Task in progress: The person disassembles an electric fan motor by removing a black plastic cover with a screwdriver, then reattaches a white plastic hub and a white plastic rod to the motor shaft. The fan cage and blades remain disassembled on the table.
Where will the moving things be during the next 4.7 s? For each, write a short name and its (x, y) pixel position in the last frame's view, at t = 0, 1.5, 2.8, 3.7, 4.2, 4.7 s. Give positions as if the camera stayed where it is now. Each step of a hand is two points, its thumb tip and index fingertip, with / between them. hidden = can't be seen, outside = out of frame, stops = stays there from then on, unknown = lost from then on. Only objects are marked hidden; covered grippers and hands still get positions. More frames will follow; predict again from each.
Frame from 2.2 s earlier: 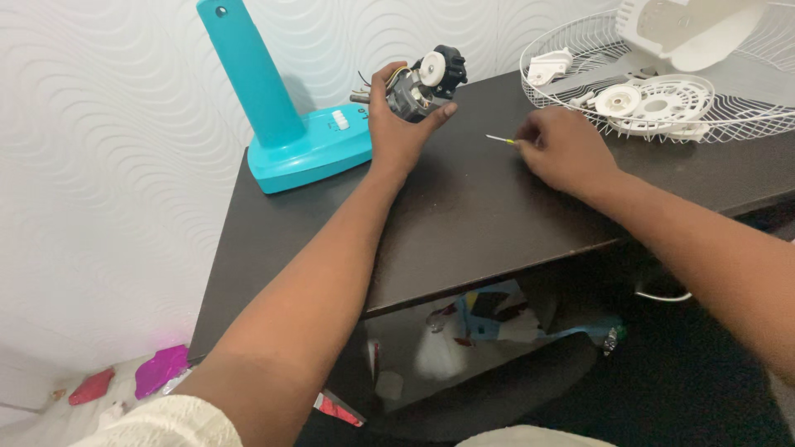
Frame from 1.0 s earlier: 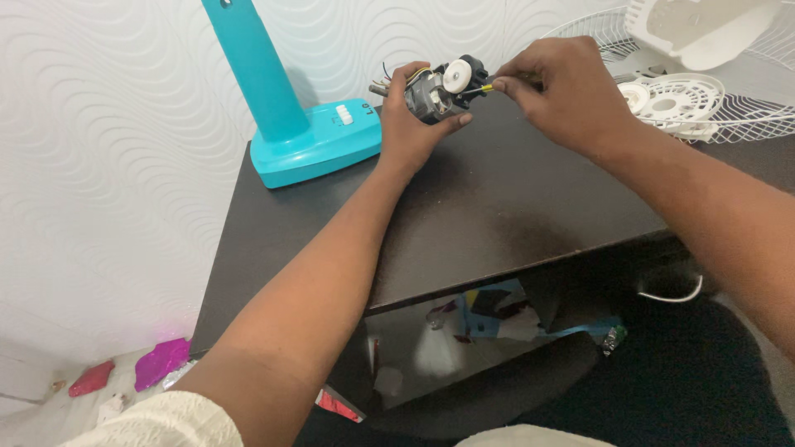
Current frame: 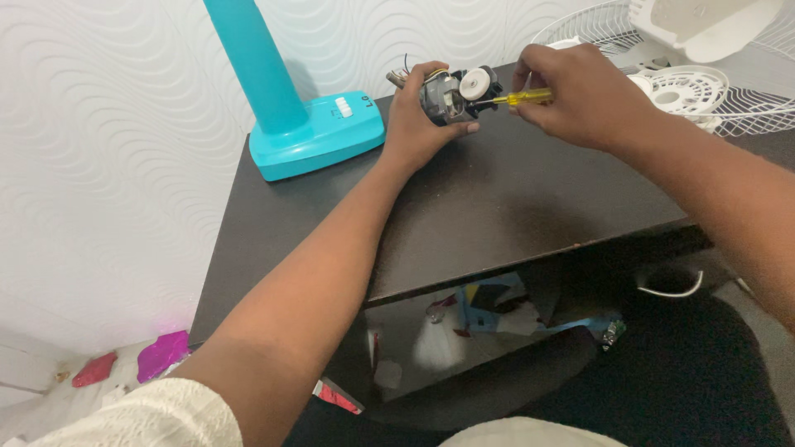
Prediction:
right hand: (517, 104)/(524, 83) (530, 93)/(544, 83) (528, 96)/(541, 88) (526, 88)/(541, 81) (521, 90)/(539, 83) (531, 94)/(542, 72)

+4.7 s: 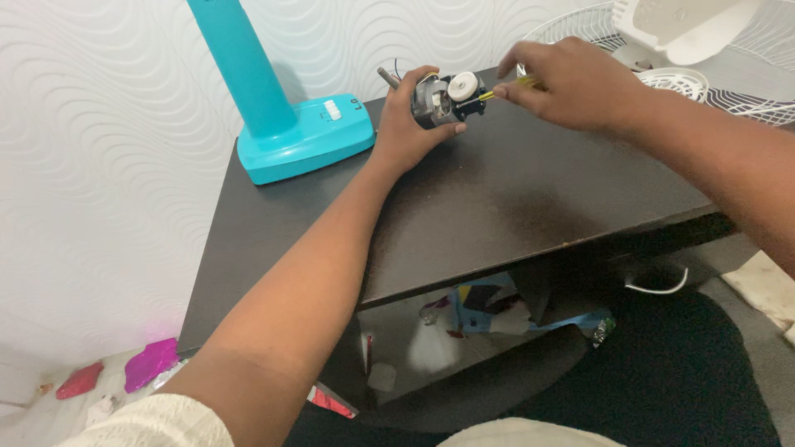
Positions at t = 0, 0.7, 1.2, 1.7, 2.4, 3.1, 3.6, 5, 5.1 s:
grey electric fan motor: (446, 101) (454, 108) (454, 110) (455, 111) (459, 115) (459, 116) (460, 116) (436, 83) (434, 78)
yellow screwdriver: (502, 89) (499, 107) (493, 121) (498, 123) (496, 128) (494, 132) (497, 128) (514, 99) (512, 88)
left hand: (463, 133)/(435, 70) (464, 139)/(449, 71) (463, 142)/(450, 72) (464, 144)/(452, 74) (468, 149)/(455, 78) (467, 149)/(456, 78) (470, 150)/(455, 77) (468, 107)/(420, 58) (468, 104)/(420, 52)
right hand: (514, 98)/(524, 76) (509, 101)/(529, 98) (503, 119)/(525, 121) (502, 133)/(513, 124) (509, 130)/(518, 129) (500, 145)/(515, 135) (500, 142)/(503, 121) (510, 102)/(509, 92) (507, 96)/(508, 79)

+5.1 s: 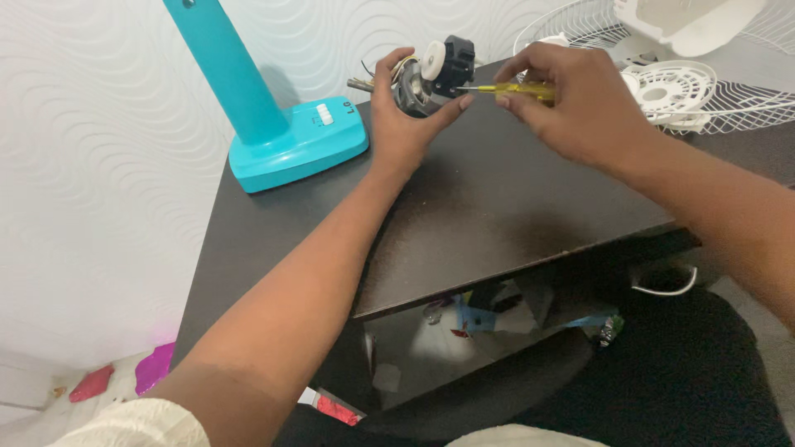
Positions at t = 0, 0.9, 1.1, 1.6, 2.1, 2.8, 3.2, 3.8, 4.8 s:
grey electric fan motor: (429, 79) (449, 84) (453, 90) (466, 109) (474, 114) (473, 111) (459, 103) (458, 106) (461, 112)
yellow screwdriver: (509, 88) (519, 82) (520, 86) (517, 129) (527, 133) (526, 131) (521, 106) (509, 111) (498, 115)
left hand: (465, 105)/(414, 52) (483, 114)/(438, 58) (484, 120)/(442, 63) (485, 147)/(464, 78) (488, 161)/(472, 80) (486, 157)/(468, 77) (479, 137)/(453, 71) (476, 141)/(450, 76) (483, 152)/(457, 76)
right hand: (504, 97)/(505, 78) (518, 88)/(515, 67) (524, 99)/(520, 82) (525, 143)/(523, 121) (524, 145)/(525, 131) (522, 137)/(524, 124) (514, 119)/(517, 101) (506, 121)/(511, 104) (510, 118)/(510, 107)

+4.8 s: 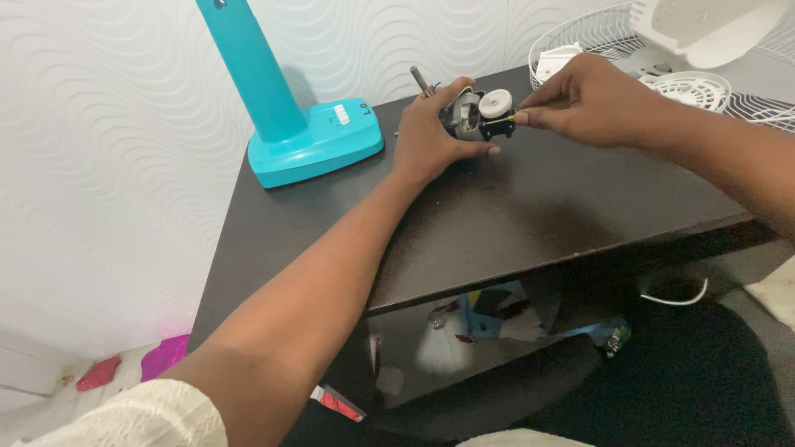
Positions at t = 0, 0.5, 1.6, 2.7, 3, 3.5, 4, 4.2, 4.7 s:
grey electric fan motor: (475, 114) (479, 117) (469, 105) (475, 124) (474, 130) (473, 122) (466, 122) (456, 123) (448, 130)
yellow screwdriver: (512, 118) (505, 129) (536, 143) (552, 147) stops
left hand: (495, 154)/(472, 80) (493, 153)/(473, 80) (489, 137)/(459, 73) (467, 157)/(488, 84) (472, 181)/(486, 92) (433, 76)/(427, 82) (460, 103)/(452, 81) (460, 99)/(447, 80) (444, 90)/(433, 84)
right hand: (523, 121)/(523, 111) (527, 122)/(530, 121) (546, 162)/(568, 142) (606, 65)/(612, 59) (602, 74)/(610, 65) (471, 152)/(500, 88) (460, 159)/(486, 96) (457, 162)/(477, 103) (462, 156)/(469, 117)

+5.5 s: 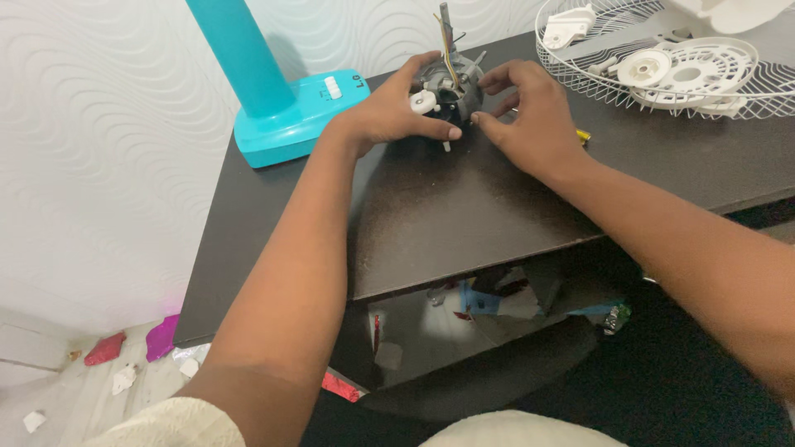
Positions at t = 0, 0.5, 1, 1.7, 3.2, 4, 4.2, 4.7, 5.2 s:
white perforated round motor cover: (689, 73) (689, 73) (690, 71) (705, 46) (645, 10) (574, 86) (562, 97) (559, 116) (541, 142)
left hand: (450, 142)/(436, 53) (457, 105)/(432, 32) (464, 95)/(436, 30) (465, 102)/(438, 31) (464, 35)/outside (537, 98)/(521, 89) (537, 102)/(546, 96) (532, 115)/(542, 106) (510, 129)/(524, 116)
right hand: (479, 120)/(488, 84) (614, 51)/(624, 29) (721, 64)/(773, 30) (763, 15)/(773, 14) outside (607, 90)/(630, 66) (596, 103)/(623, 73) (561, 115)/(574, 98) (687, 59)/(708, 49)

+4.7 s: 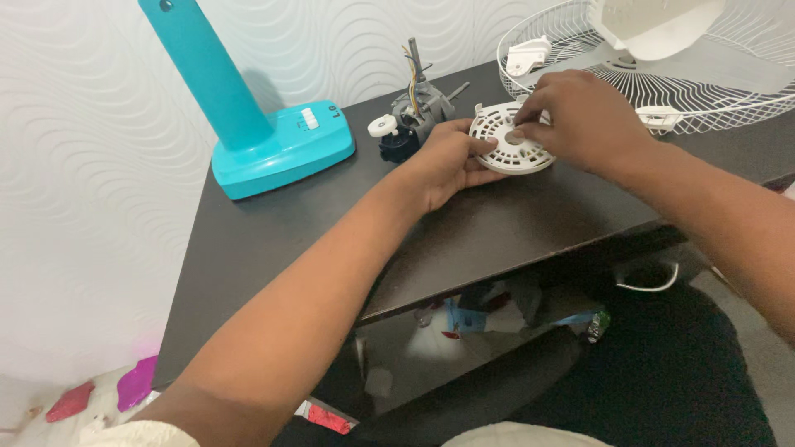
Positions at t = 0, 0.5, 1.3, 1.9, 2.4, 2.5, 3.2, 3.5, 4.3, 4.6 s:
white perforated round motor cover: (513, 138) (498, 160) (507, 150) stops
white wire fan cage with blades: (641, 63) (641, 63) (647, 59) (649, 51) (658, 46) (659, 46) (652, 57) (645, 60) (634, 73) (634, 73)
left hand: (493, 138)/(502, 130) (475, 151)/(486, 139) (527, 134)/(512, 115) (642, 174)/(627, 124) (640, 144)/(625, 104) (630, 143)/(601, 104) (589, 142)/(548, 105) (586, 161)/(564, 146) (416, 84)/(388, 34) (381, 82)/(354, 56)
right hand: (518, 137)/(528, 121) (619, 86)/(635, 77) (631, 134)/(632, 111) (648, 111)/(649, 95) (651, 106)/(658, 93) (647, 112)/(657, 97) (651, 125)/(650, 106) (643, 135)/(643, 119) (621, 95)/(615, 79) (614, 108)/(612, 96)

